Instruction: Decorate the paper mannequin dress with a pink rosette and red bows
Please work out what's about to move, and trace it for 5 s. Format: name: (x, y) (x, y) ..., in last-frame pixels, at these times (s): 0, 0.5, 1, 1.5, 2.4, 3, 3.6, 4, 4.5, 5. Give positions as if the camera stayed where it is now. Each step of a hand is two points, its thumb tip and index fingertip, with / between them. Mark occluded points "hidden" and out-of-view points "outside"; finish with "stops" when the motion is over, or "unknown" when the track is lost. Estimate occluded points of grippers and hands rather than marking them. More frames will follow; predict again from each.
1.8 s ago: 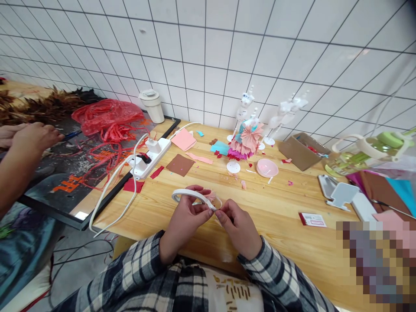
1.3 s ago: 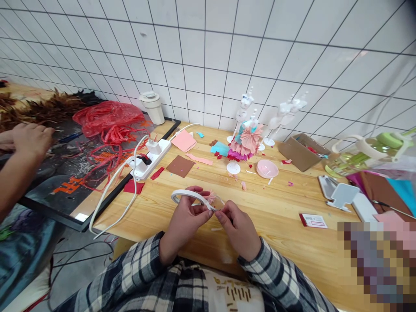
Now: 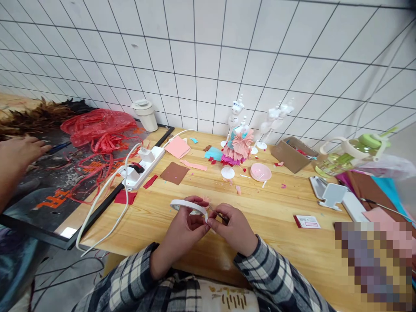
white tape roll: (189, 208) (189, 208) (189, 207) (189, 208) (187, 206) (186, 206) (185, 199) (189, 194) (192, 195) (184, 187)
black thread snips: (221, 218) (221, 219) (221, 220) (220, 218) (213, 217) (211, 218) (229, 221) (215, 215) (212, 213) (238, 196)
left hand: (213, 224)/(202, 204) (209, 219)/(198, 203) (208, 221)/(197, 203) (207, 220)/(196, 203) (206, 217)/(194, 201) (209, 219)/(197, 203) (204, 222)/(198, 196) (209, 221)/(205, 192) (209, 222)/(206, 190) (206, 208)/(198, 181)
right hand: (209, 221)/(208, 222) (209, 220)/(209, 224) (209, 221)/(208, 223) (209, 220)/(207, 222) (215, 219)/(213, 234) (210, 220)/(213, 233) (235, 213)/(233, 229) (216, 202)/(220, 224) (211, 207)/(219, 224) (220, 197)/(222, 198)

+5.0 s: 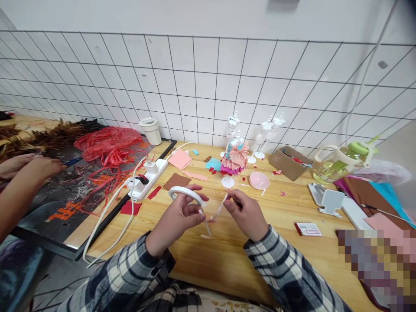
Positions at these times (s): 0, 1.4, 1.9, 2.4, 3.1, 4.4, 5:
white tape roll: (187, 195) (201, 207) (194, 205) (194, 205) (185, 200) (171, 188) (171, 188)
black thread snips: (237, 203) (279, 206) (319, 229) (297, 218) (257, 200) stops
long white tape strip: (218, 210) (269, 234) (303, 249) (330, 261) (324, 245) stops
left hand: (207, 215)/(199, 190) (216, 198)/(206, 188) (210, 199)/(197, 187) (212, 202)/(198, 189) (194, 205)/(190, 181) (195, 206)/(194, 203) (208, 223)/(211, 217)
right hand: (220, 204)/(222, 206) (272, 208)/(267, 198) (311, 230)/(318, 229) (315, 228)/(326, 230) (230, 196)/(220, 197) (310, 228)/(325, 239) (302, 235)/(301, 233)

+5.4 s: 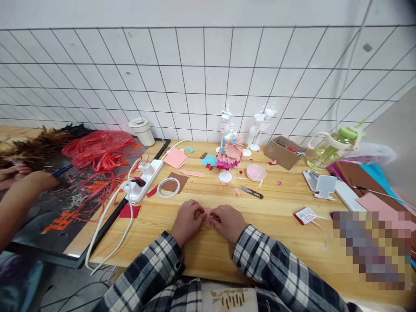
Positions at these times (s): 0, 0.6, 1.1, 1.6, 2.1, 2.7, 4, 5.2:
pink paper rosette: (207, 218) (201, 204) (199, 201) (195, 203) stops
left hand: (204, 213)/(203, 214) (191, 208)/(196, 209) (193, 211)/(201, 208) (234, 225)/(239, 226) (274, 236)/(270, 228) (272, 225)/(272, 230) (191, 184)/(205, 182) (226, 205)/(228, 190)
right hand: (211, 220)/(211, 218) (241, 198)/(238, 189) (318, 226)/(319, 224) (332, 239)/(321, 236) (280, 230)/(278, 232) (280, 234)/(272, 232) (261, 222)/(258, 214) (232, 188)/(231, 190)

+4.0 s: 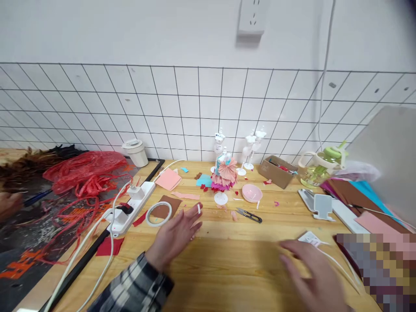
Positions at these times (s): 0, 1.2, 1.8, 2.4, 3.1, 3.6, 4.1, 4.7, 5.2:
left hand: (185, 211)/(200, 208) (223, 234)/(225, 215) (218, 225)/(223, 223) (216, 226)/(220, 225) (212, 225)/(216, 227) (213, 225)/(218, 224) (213, 228)/(215, 230) (213, 228)/(217, 230) (213, 224)/(217, 224)
right hand: (264, 256)/(260, 246) (229, 213)/(229, 215) (222, 219)/(222, 222) (219, 223)/(216, 224) (218, 223)/(214, 224) (217, 224)/(214, 222) (218, 224)/(216, 226) (219, 224)/(218, 226) unknown

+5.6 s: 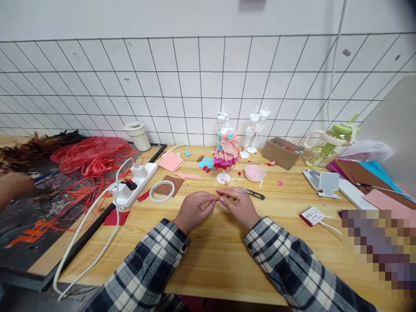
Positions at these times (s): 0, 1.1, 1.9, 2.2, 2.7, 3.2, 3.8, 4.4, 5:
pink paper rosette: (189, 206) (189, 206) (189, 206) (194, 207) (210, 200) (215, 202) (216, 205) (214, 211) (214, 204)
left hand: (214, 201)/(219, 201) (218, 204)/(222, 205) (195, 194)/(192, 193) (197, 201)/(191, 202) (213, 198)/(206, 194) (215, 201)/(211, 194) (218, 205)/(212, 194) (213, 205)/(216, 200) (215, 203)/(211, 204)
right hand: (222, 196)/(218, 192) (222, 201)/(217, 202) (222, 194)/(217, 190) (218, 199)/(216, 190) (215, 202)/(219, 191) (214, 203)/(218, 192) (215, 204)/(219, 193) (217, 207)/(218, 206) (215, 204)/(219, 202)

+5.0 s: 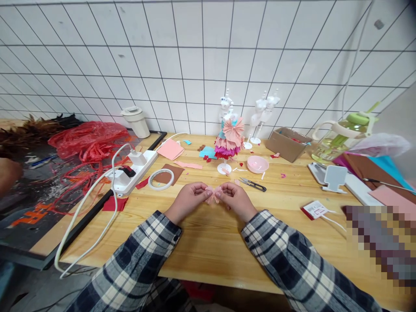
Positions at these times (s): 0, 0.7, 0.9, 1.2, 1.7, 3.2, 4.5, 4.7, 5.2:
pink paper rosette: (213, 195) (232, 167) (228, 152) (230, 147) (227, 144) (220, 149) (215, 152) stops
left hand: (214, 194)/(210, 195) (214, 174)/(210, 165) (223, 171)/(220, 165) (221, 172)/(221, 166) (220, 174)/(221, 168) (216, 168)/(214, 163) (221, 166)/(222, 167) stops
right hand: (214, 195)/(218, 193) (235, 165)/(234, 169) (236, 147)/(235, 153) (234, 142)/(234, 151) (230, 142)/(236, 150) (224, 182)/(220, 179) (249, 169)/(249, 152) (246, 172)/(242, 158) (242, 176)/(235, 160)

